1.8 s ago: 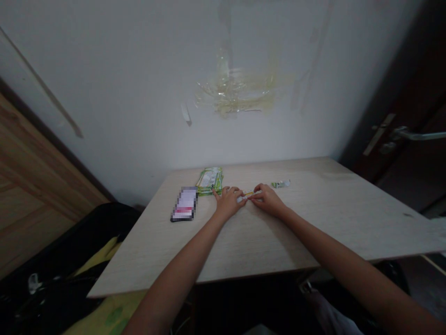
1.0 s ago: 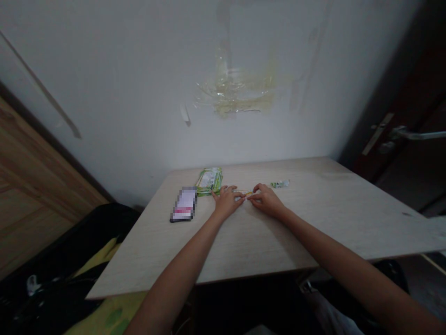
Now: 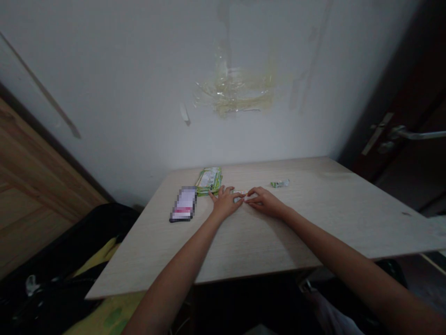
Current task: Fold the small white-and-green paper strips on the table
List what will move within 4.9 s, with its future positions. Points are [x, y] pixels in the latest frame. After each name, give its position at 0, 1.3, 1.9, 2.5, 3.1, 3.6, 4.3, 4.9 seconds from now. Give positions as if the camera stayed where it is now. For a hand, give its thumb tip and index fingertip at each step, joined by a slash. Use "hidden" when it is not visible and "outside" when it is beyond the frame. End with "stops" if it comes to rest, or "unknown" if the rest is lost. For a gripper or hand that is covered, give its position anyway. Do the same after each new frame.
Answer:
right hand: [250, 204]/[245, 205] [254, 196]/[253, 195] [257, 193]/[256, 191] [257, 193]/[256, 193] [256, 193]/[257, 193] [254, 197]/[257, 192] [253, 202]/[257, 192] [255, 197]/[253, 197]

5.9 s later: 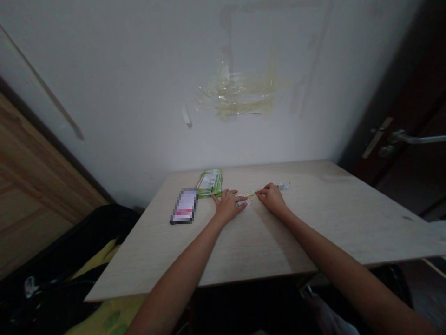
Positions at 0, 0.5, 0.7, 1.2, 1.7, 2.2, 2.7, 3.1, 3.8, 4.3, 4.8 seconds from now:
right hand: [258, 193]/[256, 192] [255, 199]/[251, 197] [254, 201]/[250, 200] [254, 202]/[249, 202] [250, 205]/[249, 204] [251, 204]/[251, 205] [251, 203]/[250, 203] [250, 204]/[247, 204] [250, 204]/[247, 204] [251, 202]/[247, 201] [251, 202]/[246, 200]

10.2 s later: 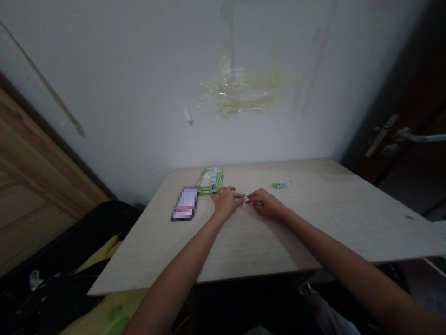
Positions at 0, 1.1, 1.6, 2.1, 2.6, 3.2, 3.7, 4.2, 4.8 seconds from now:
left hand: [244, 199]/[244, 196] [243, 198]/[242, 197] [244, 199]/[243, 196] [243, 199]/[242, 195] [239, 197]/[240, 193] [237, 196]/[239, 193] [237, 196]/[239, 193] [234, 195]/[237, 192] [242, 200]/[242, 198]

